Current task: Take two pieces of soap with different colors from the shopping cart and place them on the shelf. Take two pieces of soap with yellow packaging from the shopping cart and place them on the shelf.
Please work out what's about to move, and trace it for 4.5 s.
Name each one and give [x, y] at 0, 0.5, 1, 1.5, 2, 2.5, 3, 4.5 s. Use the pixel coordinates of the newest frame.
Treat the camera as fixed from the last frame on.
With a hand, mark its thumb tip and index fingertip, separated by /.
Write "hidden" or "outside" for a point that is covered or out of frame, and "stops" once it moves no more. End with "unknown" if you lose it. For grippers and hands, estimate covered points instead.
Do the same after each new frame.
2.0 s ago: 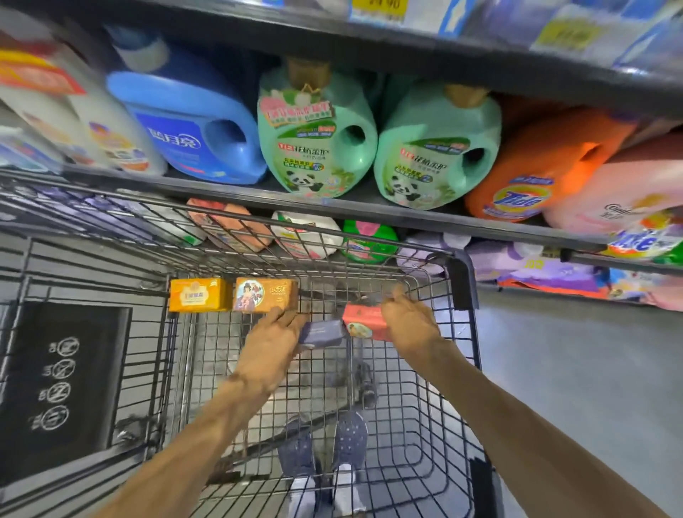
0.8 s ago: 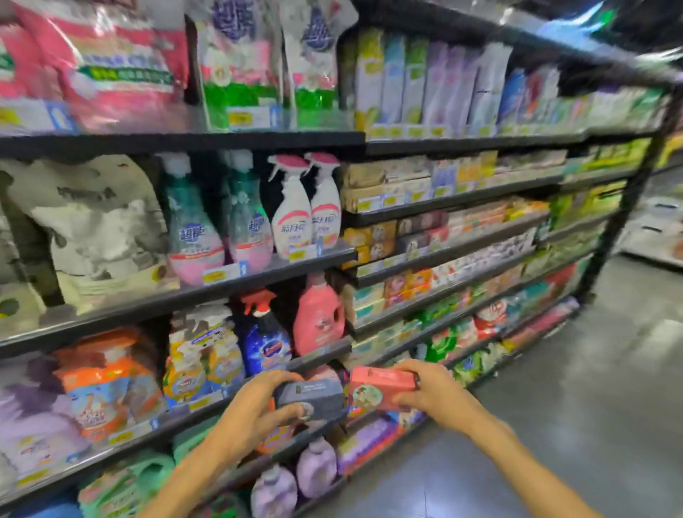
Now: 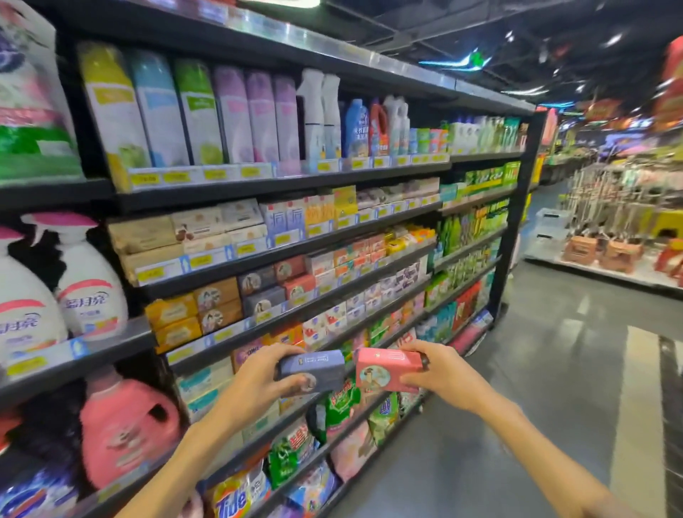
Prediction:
dark blue soap box: [313, 372] [300, 292] [271, 285] [270, 285] [268, 282] [268, 283] [267, 282] hidden
pink soap box: [388, 370] [356, 295] [314, 277] [310, 272] [298, 271] [295, 276] [294, 273] hidden
left hand: [314, 379]/[309, 358] [299, 295]/[293, 283] [269, 285]/[257, 274] [262, 282]/[252, 271] [258, 285]/[253, 273] stops
right hand: [403, 381]/[400, 354] [369, 301]/[364, 284] [325, 280]/[317, 265] [321, 273]/[313, 260] [308, 268]/[303, 258] [319, 278]/[309, 266] [320, 277]/[311, 268] unknown

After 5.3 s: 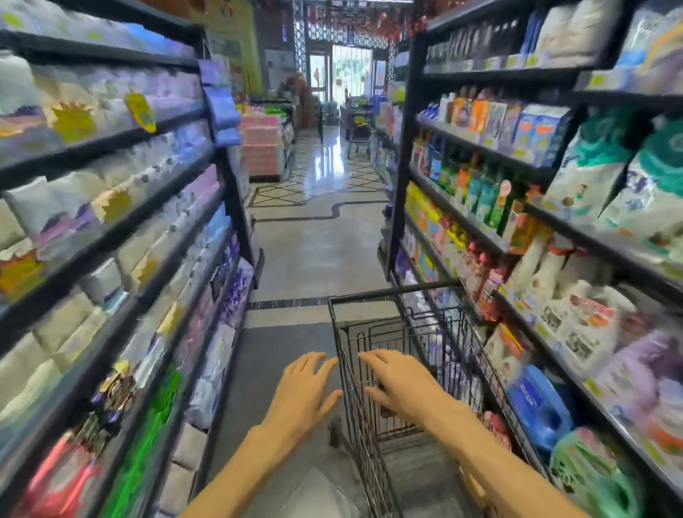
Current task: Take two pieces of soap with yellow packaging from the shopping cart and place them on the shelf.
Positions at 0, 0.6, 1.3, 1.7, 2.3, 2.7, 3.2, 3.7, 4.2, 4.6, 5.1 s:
yellow soap box: [453, 436] [453, 436] [453, 436] [453, 436] [453, 438] [441, 442] [453, 434] [507, 417] outside hidden hidden
orange soap box with portrait: [476, 474] [476, 474] [476, 474] [476, 474] [476, 474] [474, 472] [474, 469] [539, 486] outside hidden hidden
left hand: [342, 392]/[335, 360] [423, 330]/[430, 317] [460, 393]/[467, 388] [438, 417]/[459, 418] [450, 427]/[459, 429] [435, 431]/[451, 430] [441, 423]/[459, 423] [505, 403]/[509, 409] outside unknown
right hand: [365, 384]/[361, 346] [447, 338]/[460, 320] [487, 417]/[501, 414] [466, 463]/[471, 454] [467, 475]/[485, 471] [471, 482]/[490, 480] [473, 471]/[482, 475] [530, 499]/[545, 503] outside unknown

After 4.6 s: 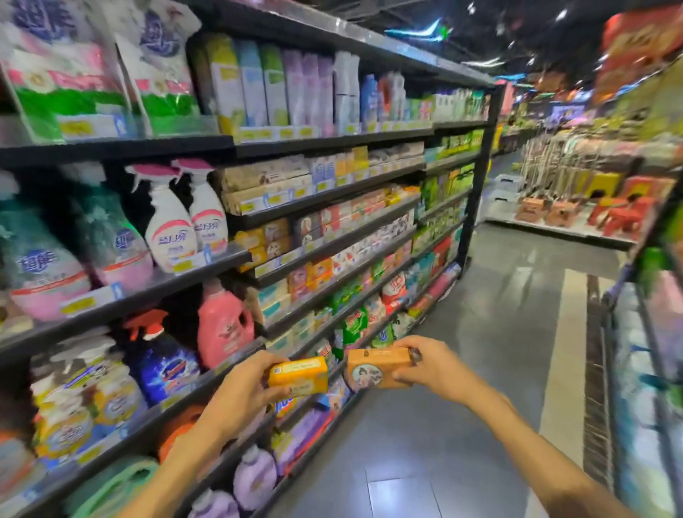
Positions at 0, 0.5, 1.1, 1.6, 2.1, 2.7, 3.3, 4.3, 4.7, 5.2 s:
yellow soap box: [298, 377] [339, 289] [286, 252] [268, 248] [265, 255] [260, 257] [259, 259] [255, 262] [255, 262] hidden
orange soap box with portrait: [379, 367] [400, 290] [328, 248] [306, 241] [298, 239] [287, 240] [280, 250] [281, 247] [281, 247] hidden
left hand: [291, 396]/[290, 370] [336, 296]/[335, 278] [284, 255]/[283, 240] [269, 247]/[262, 234] [255, 258]/[252, 242] [255, 257]/[253, 247] [258, 273]/[257, 259] [273, 271]/[270, 253] [264, 319]/[250, 311] outside
right hand: [395, 379]/[394, 357] [412, 295]/[410, 280] [337, 248]/[333, 236] [317, 240]/[310, 228] [308, 237]/[301, 226] [296, 238]/[288, 226] [294, 251]/[284, 241] [284, 257]/[277, 250] [275, 300]/[261, 294] [192, 471]/[152, 470]

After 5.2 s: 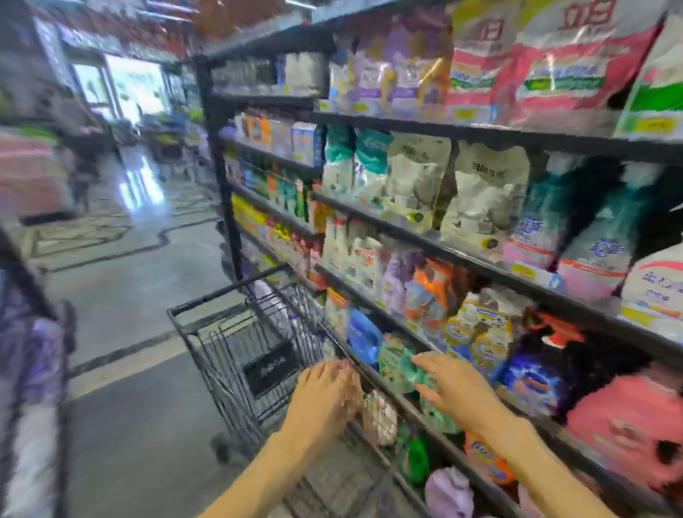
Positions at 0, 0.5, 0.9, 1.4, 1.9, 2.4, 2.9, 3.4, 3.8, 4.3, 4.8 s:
yellow soap box: [320, 390] [320, 390] [320, 390] [320, 390] [320, 390] [320, 390] [317, 393] [316, 396] [316, 395] [324, 358] [364, 323]
orange soap box with portrait: [340, 407] [340, 407] [340, 407] [340, 407] [340, 407] [340, 407] [340, 406] [340, 414] [334, 418] [343, 391] [385, 380]
left hand: [353, 405]/[351, 376] [215, 342]/[211, 320] [220, 294]/[219, 280] [299, 299]/[307, 292] [301, 364]/[314, 358] [307, 383]/[322, 380] [304, 385]/[317, 382] [300, 390]/[315, 384] [307, 389]/[318, 383] [316, 355]/[325, 348] [353, 318]/[369, 310]
right hand: [421, 402]/[418, 372] [242, 332]/[240, 310] [240, 286]/[240, 270] [317, 293]/[326, 284] [321, 362]/[330, 357] [319, 403]/[326, 399] [332, 407]/[337, 401] [337, 420]/[347, 406] [334, 415]/[343, 407] [338, 382]/[347, 381] [359, 370]/[379, 367]

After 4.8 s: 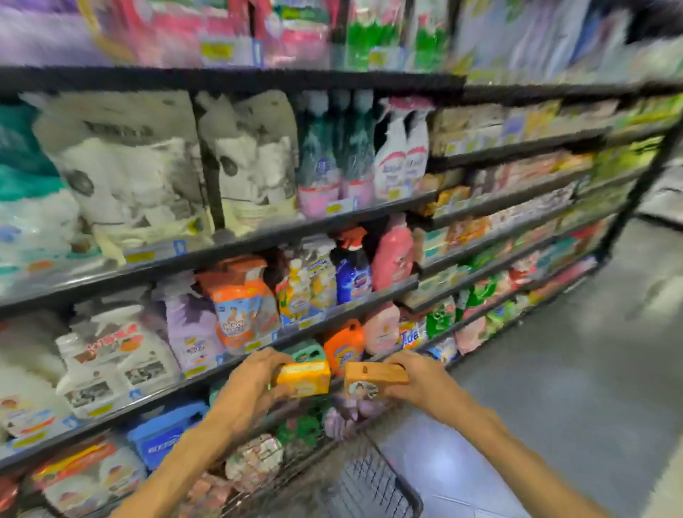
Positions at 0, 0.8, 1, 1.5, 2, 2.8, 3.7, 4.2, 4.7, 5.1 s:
yellow soap box: [303, 378] [591, 244] [619, 225] [598, 177] [520, 165] [457, 182] [439, 187] stops
orange soap box with portrait: [376, 380] outside outside [669, 186] [552, 168] [495, 178] [470, 182] [457, 185] [453, 186] [452, 187]
left hand: [296, 389]/[295, 362] [596, 249]/[598, 228] [623, 228]/[625, 211] [598, 178]/[601, 166] [520, 167]/[520, 156] [455, 187]/[451, 177] [432, 192]/[431, 184] stops
right hand: [386, 398]/[384, 374] outside outside [680, 190]/[680, 176] [566, 168]/[560, 157] [507, 176]/[499, 165] [480, 179]/[473, 167] [469, 179]/[462, 171] [465, 180]/[458, 172] [464, 186]/[462, 180]

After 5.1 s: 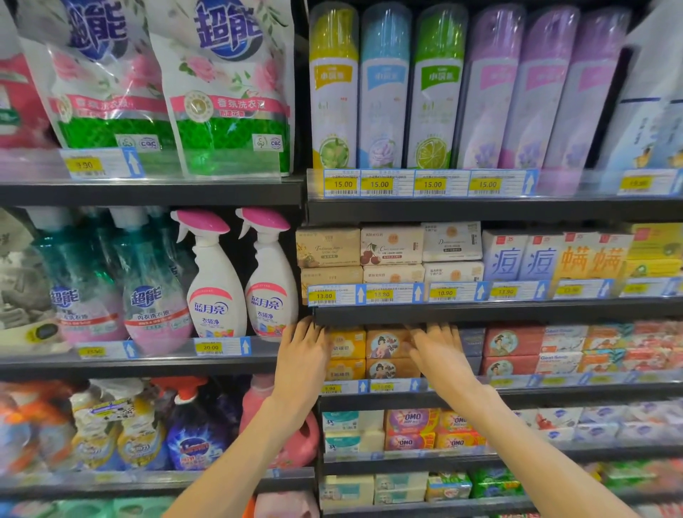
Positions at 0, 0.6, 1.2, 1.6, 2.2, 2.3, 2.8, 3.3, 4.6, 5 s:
left hand: [328, 350]/[326, 327] [325, 353]/[327, 328] [339, 401]/[346, 370] [344, 404]/[345, 368] [389, 394]/[393, 365] [389, 394]/[392, 365] [354, 370]/[365, 343] [323, 347]/[314, 330] [381, 351]/[364, 330] [379, 345]/[367, 320]
right hand: [409, 352]/[414, 337] [406, 361]/[407, 338] [356, 403]/[355, 367] [358, 409]/[360, 365] [420, 390]/[416, 360] [417, 389]/[414, 360] [395, 363]/[390, 340] [361, 353]/[374, 331] [418, 351]/[438, 331] [417, 350]/[435, 331]

